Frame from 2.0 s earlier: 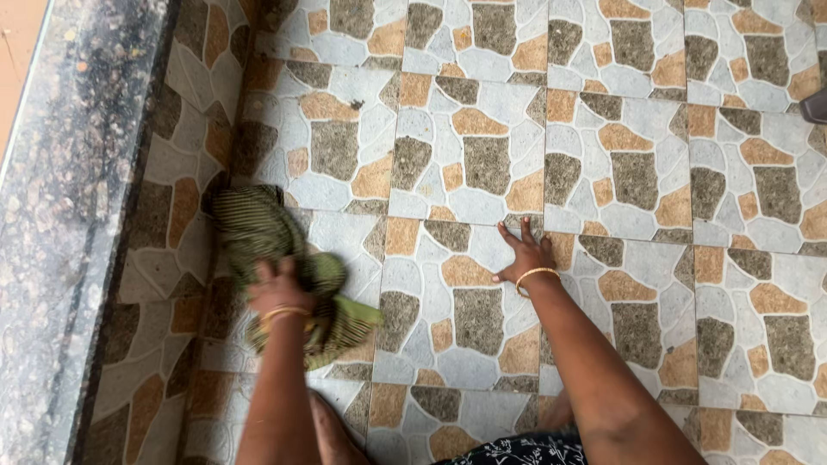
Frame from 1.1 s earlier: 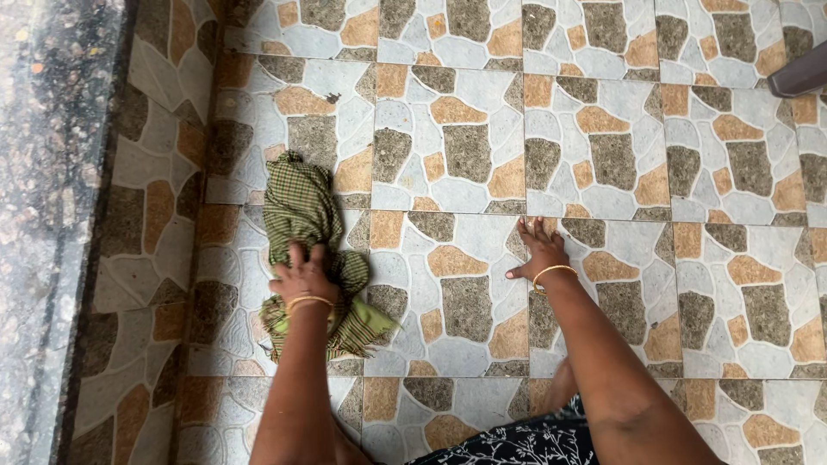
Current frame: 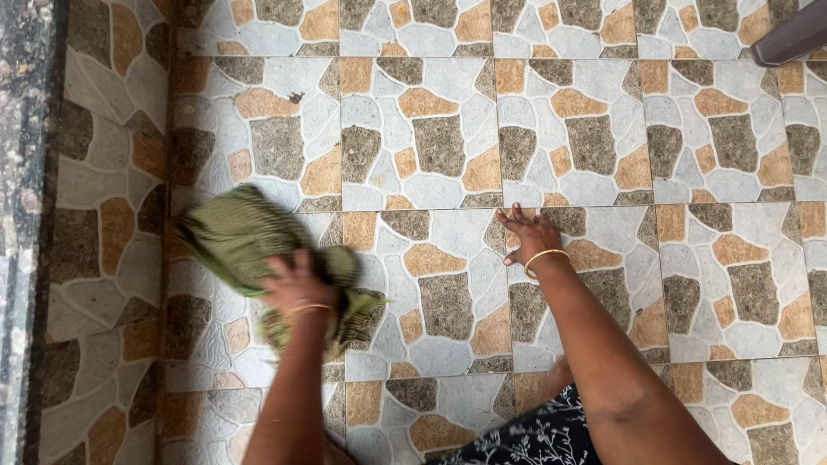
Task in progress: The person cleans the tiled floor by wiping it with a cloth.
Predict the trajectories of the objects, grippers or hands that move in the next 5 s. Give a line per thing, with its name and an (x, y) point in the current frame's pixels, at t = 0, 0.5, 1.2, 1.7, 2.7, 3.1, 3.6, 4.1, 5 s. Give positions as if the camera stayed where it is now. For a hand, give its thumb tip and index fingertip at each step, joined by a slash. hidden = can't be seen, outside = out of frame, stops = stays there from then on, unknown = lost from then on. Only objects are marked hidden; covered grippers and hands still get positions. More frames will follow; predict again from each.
green checkered cloth: (278, 265) (414, 256) (328, 263) (372, 250) (408, 250) (428, 228) (588, 231) (429, 223) (441, 218)
left hand: (342, 291)/(296, 248) (415, 307)/(417, 256) (388, 302)/(367, 251) (361, 284)/(361, 242) (376, 250)/(347, 212) (381, 266)/(350, 209) (404, 298)/(374, 234) stops
right hand: (507, 264)/(496, 211) (507, 264)/(499, 208) (509, 264)/(499, 206) (510, 265)/(501, 205) (458, 242)/(466, 202) (439, 262)/(428, 218) (560, 233)/(602, 219) (435, 264)/(429, 225) (419, 270)/(415, 228)

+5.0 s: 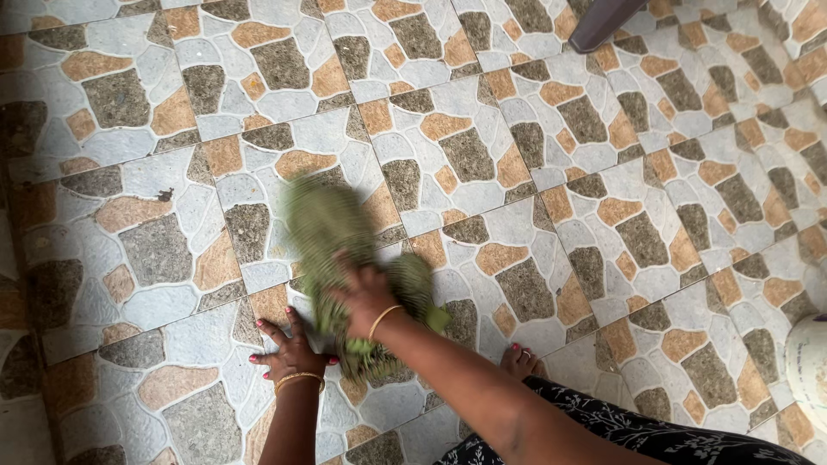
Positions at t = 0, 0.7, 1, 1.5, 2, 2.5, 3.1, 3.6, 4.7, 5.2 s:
green checkered cloth: (349, 271) (480, 218) (379, 258) (418, 217) (434, 248) (297, 288) (327, 297) (348, 288) (330, 287) (532, 229)
left hand: (338, 359)/(288, 306) (336, 358)/(285, 307) (337, 359)/(287, 307) (339, 359)/(286, 308) (335, 359)/(285, 305) (326, 339)/(272, 318) (336, 363)/(284, 307) (338, 362)/(288, 309) (334, 359)/(288, 311) (333, 357)/(284, 304)
right hand: (344, 330)/(326, 290) (450, 236)/(475, 207) (361, 305)/(356, 269) (425, 231)/(430, 198) (396, 269)/(417, 235) (331, 258)/(322, 246) (327, 274)/(311, 252) (339, 355)/(305, 303) (345, 333)/(313, 298) (498, 235)/(535, 205)

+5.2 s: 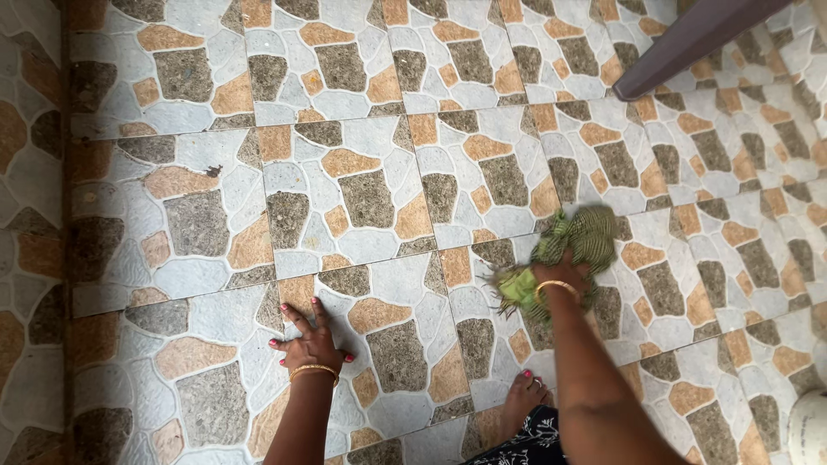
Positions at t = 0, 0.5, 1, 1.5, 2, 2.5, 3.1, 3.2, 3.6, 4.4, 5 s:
green checkered cloth: (558, 261) (358, 291) (515, 244) (360, 270) (368, 273) (368, 273) (358, 272) (365, 267) (517, 239) (385, 267) (562, 264)
right hand: (523, 261)/(563, 239) (371, 352)/(341, 307) (480, 270)/(511, 230) (389, 281)/(392, 252) (479, 268)/(487, 270) (490, 265)/(495, 267) (357, 333)/(349, 275) (370, 320)/(360, 261) (498, 265)/(530, 229) (414, 308)/(398, 257) (524, 266)/(571, 261)

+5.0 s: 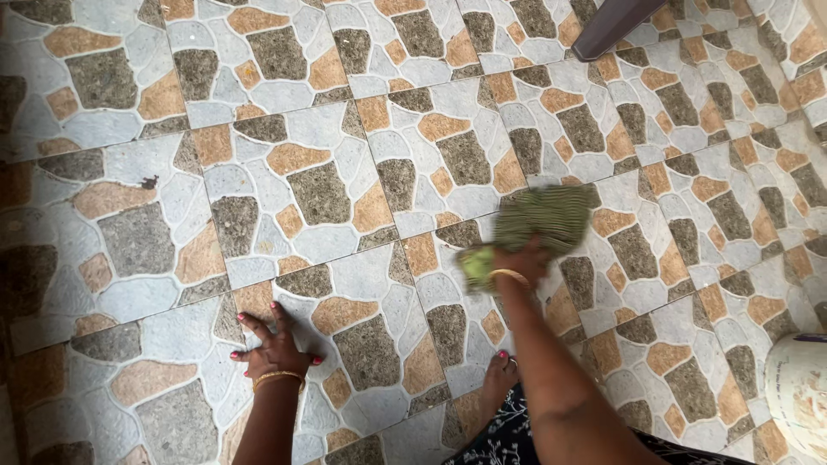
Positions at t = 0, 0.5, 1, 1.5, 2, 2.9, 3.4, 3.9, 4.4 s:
green checkered cloth: (530, 235) (396, 245) (533, 264) (274, 274) (255, 263) (331, 285) (193, 302) (236, 281) (176, 361)
left hand: (321, 358)/(273, 301) (321, 359)/(271, 301) (322, 357)/(270, 300) (285, 306)/(218, 302) (281, 303)/(274, 274) (344, 346)/(359, 313) (245, 342)/(232, 300) (248, 334)/(242, 293) (248, 381)/(215, 341)
right hand: (491, 243)/(538, 231) (412, 287)/(416, 236) (492, 265)/(544, 264) (346, 259)/(363, 212) (367, 295)/(377, 231) (379, 290)/(390, 232) (321, 373)/(302, 289) (325, 369)/(311, 286) (324, 368)/(308, 286)

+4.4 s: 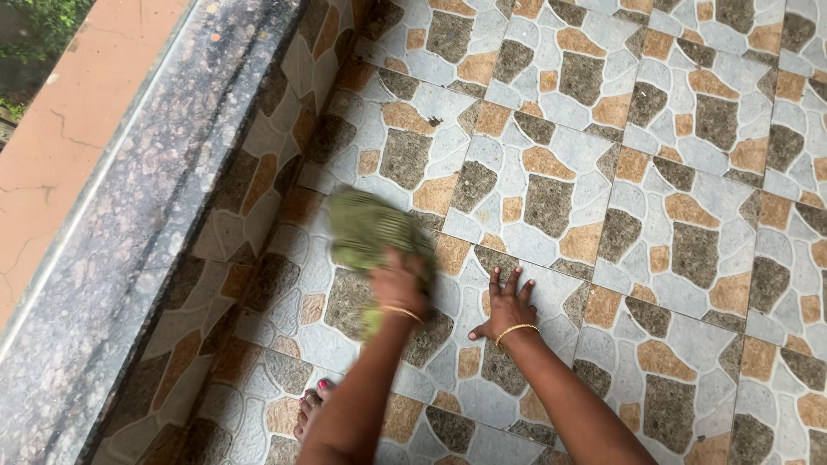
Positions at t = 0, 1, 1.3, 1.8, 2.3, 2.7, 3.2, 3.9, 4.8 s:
green checkered cloth: (380, 256) (388, 269) (460, 254) (322, 252) (467, 268) (466, 265) (595, 291) (546, 281) (548, 293)
left hand: (422, 307)/(417, 261) (426, 310)/(426, 279) (439, 302)/(464, 279) (372, 290)/(348, 259) (441, 272)/(433, 241) (439, 304)/(420, 257) (467, 339)/(466, 270) (499, 305)/(484, 260) (644, 343)/(609, 287)
right hand: (471, 339)/(498, 269) (471, 342)/(499, 269) (472, 342)/(500, 270) (472, 341)/(500, 264) (509, 286)/(517, 260) (454, 299)/(457, 259) (570, 293)/(602, 276) (526, 304)/(540, 264) (652, 374)/(673, 332)

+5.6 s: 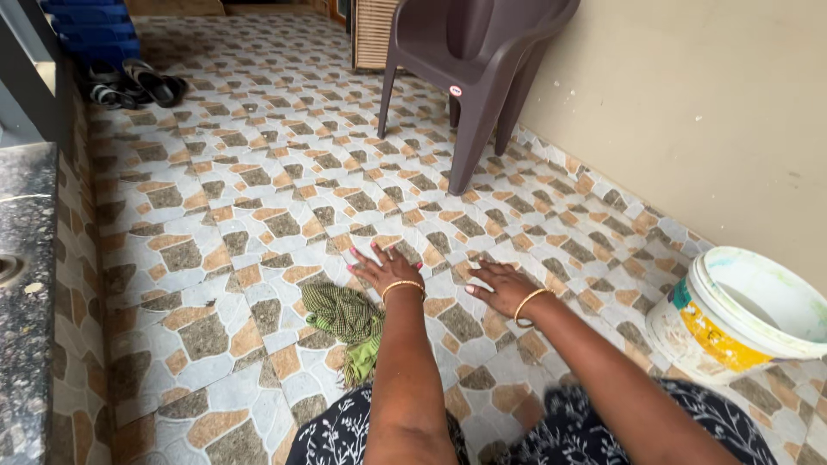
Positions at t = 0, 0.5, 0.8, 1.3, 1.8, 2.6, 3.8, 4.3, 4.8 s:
green checkered cloth: (349, 325) (349, 325) (349, 325) (349, 325) (341, 328) (486, 303) (491, 320) (556, 320) (473, 315)
left hand: (417, 265)/(389, 245) (405, 268)/(377, 252) (453, 279)/(429, 263) (418, 306)/(383, 279) (382, 335)/(344, 309) (454, 330)/(442, 308) (456, 372)/(441, 326) (460, 369)/(444, 324) (456, 370)/(453, 333)
right hand: (467, 292)/(469, 272) (433, 297)/(432, 280) (476, 296)/(475, 282) (489, 302)/(486, 291) (488, 330)/(485, 321) (486, 320)/(499, 303) (487, 348)/(480, 316) (554, 337)/(559, 320) (483, 337)/(469, 319)

